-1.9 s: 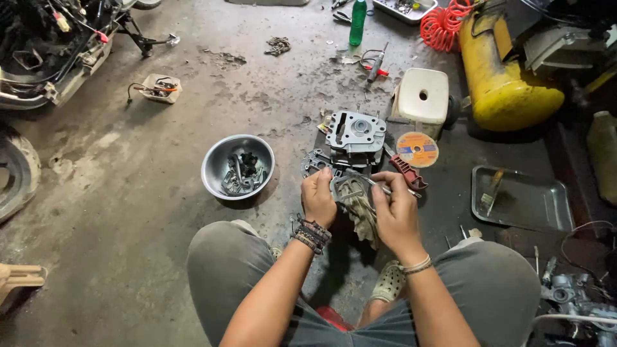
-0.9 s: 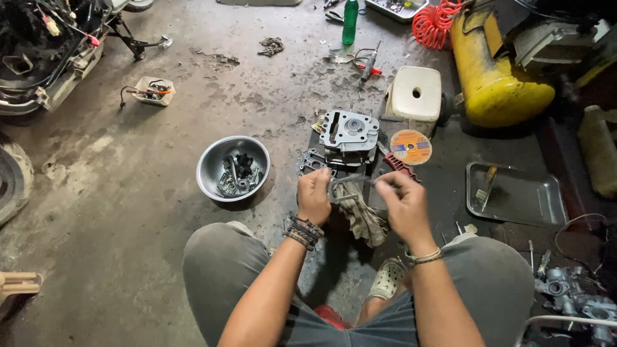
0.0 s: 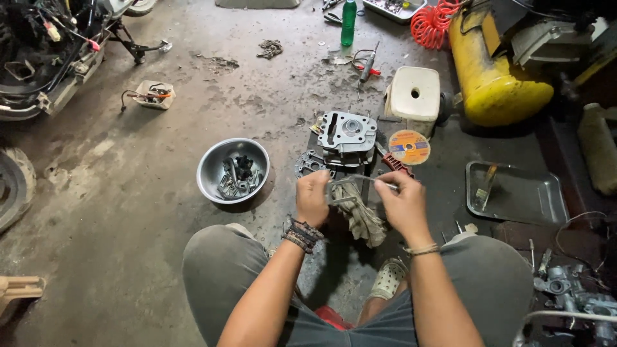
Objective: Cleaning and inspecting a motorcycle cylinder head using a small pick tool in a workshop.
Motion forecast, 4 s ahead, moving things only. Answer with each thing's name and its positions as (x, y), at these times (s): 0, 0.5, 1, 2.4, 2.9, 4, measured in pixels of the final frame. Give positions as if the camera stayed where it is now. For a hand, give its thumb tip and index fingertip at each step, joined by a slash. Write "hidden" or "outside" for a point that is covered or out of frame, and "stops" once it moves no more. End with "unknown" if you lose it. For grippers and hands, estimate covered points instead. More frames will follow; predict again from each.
right hand: (377, 182)/(375, 180) (391, 177)/(387, 174) (373, 184)/(369, 183) (389, 176)/(393, 198) (392, 176)/(397, 200) (386, 174)/(388, 192)

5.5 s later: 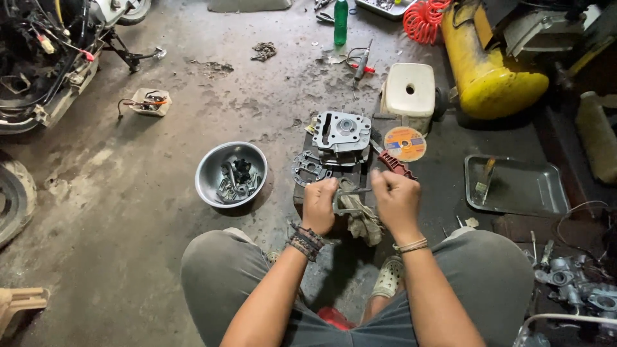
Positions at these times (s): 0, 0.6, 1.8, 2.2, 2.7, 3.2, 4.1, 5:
thin metal pick tool: (366, 190) (372, 182) (372, 183) (371, 180) (373, 183) (363, 187) (378, 178) (369, 187)
right hand: (375, 172)/(381, 197) (382, 169)/(388, 188) (379, 170)/(381, 189) (379, 169)/(381, 189) (381, 170)/(386, 195) (369, 173)/(375, 191) (388, 165)/(391, 185) (377, 171)/(383, 194)

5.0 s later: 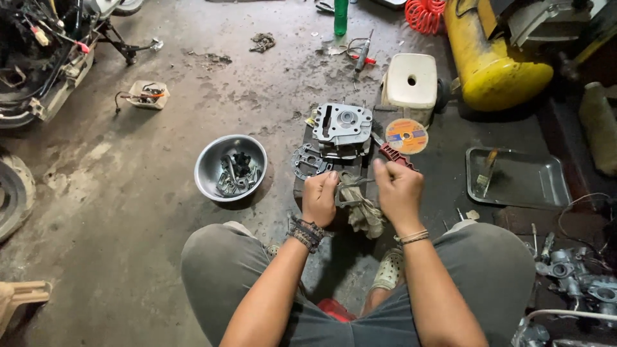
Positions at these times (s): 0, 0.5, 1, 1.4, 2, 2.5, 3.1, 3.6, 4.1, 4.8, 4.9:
thin metal pick tool: (369, 180) (362, 187) (383, 175) (377, 178) (370, 176) (376, 172) (371, 177) (378, 173) (366, 185) (377, 177) (364, 185)
left hand: (332, 170)/(330, 197) (324, 172)/(327, 193) (321, 169)/(327, 193) (322, 172)/(326, 197) (319, 172)/(325, 198) (319, 170)/(323, 195) (323, 172)/(329, 194) (323, 172)/(329, 196) (326, 174)/(331, 199) (316, 170)/(328, 196) (317, 172)/(329, 197)
right hand: (377, 164)/(383, 187) (367, 172)/(380, 189) (391, 157)/(393, 186) (385, 161)/(388, 184) (375, 162)/(384, 182) (385, 158)/(388, 182) (378, 162)/(387, 182) (387, 156)/(390, 178) (374, 164)/(382, 192) (386, 156)/(394, 190) (369, 164)/(379, 194)

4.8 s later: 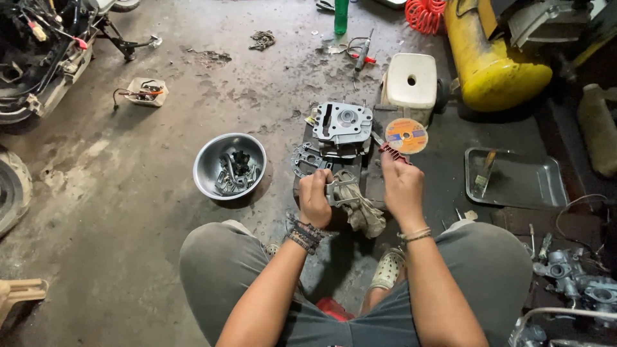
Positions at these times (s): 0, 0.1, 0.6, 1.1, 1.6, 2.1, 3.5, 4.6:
thin metal pick tool: (377, 175) (364, 184) (368, 177) (373, 173) (370, 177) (363, 179) (374, 180) (371, 180)
right hand: (386, 155)/(394, 189) (369, 163)/(379, 193) (375, 160)/(383, 186) (383, 155)/(388, 182) (381, 159)/(384, 188) (371, 160)/(379, 187) (382, 159)/(390, 189) (381, 160)/(389, 189)

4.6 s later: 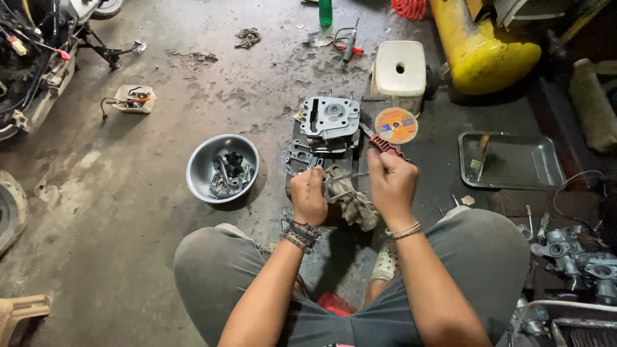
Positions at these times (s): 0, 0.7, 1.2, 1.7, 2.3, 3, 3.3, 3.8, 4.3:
thin metal pick tool: (362, 173) (367, 169) (356, 177) (360, 170) (377, 169) (369, 169) (367, 171) (366, 174) (360, 175)
right hand: (371, 152)/(381, 181) (377, 148)/(382, 178) (363, 154)/(369, 184) (366, 151)/(374, 176) (388, 146)/(387, 180) (378, 144)/(386, 177) (377, 145)/(384, 178) (376, 153)/(379, 180) (369, 152)/(375, 182)

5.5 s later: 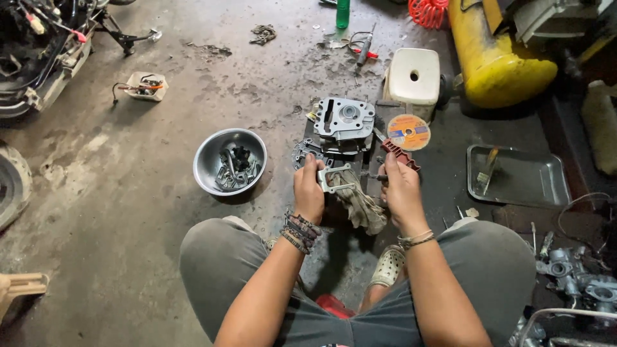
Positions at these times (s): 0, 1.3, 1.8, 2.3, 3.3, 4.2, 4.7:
small grey metal engine bracket: (335, 178) (339, 181) (340, 182) (342, 181) (333, 181) (332, 180) (320, 170)
thin metal pick tool: (384, 177) (385, 170) (398, 174) stops
dirty beige rag: (363, 207) (363, 207) (353, 194) (353, 196) (347, 193) (347, 198) (346, 193)
left hand: (309, 153)/(326, 180) (310, 162)/(326, 183) (309, 164)/(328, 186) (309, 166)/(329, 183) (304, 164)/(321, 182) (305, 161)/(318, 179) (292, 155)/(307, 174)
right hand: (391, 153)/(381, 176) (379, 165)/(379, 161) (363, 174)/(360, 171) (368, 175)/(361, 171) (362, 181)/(353, 177) (346, 192)/(340, 189) (364, 192)/(356, 188)

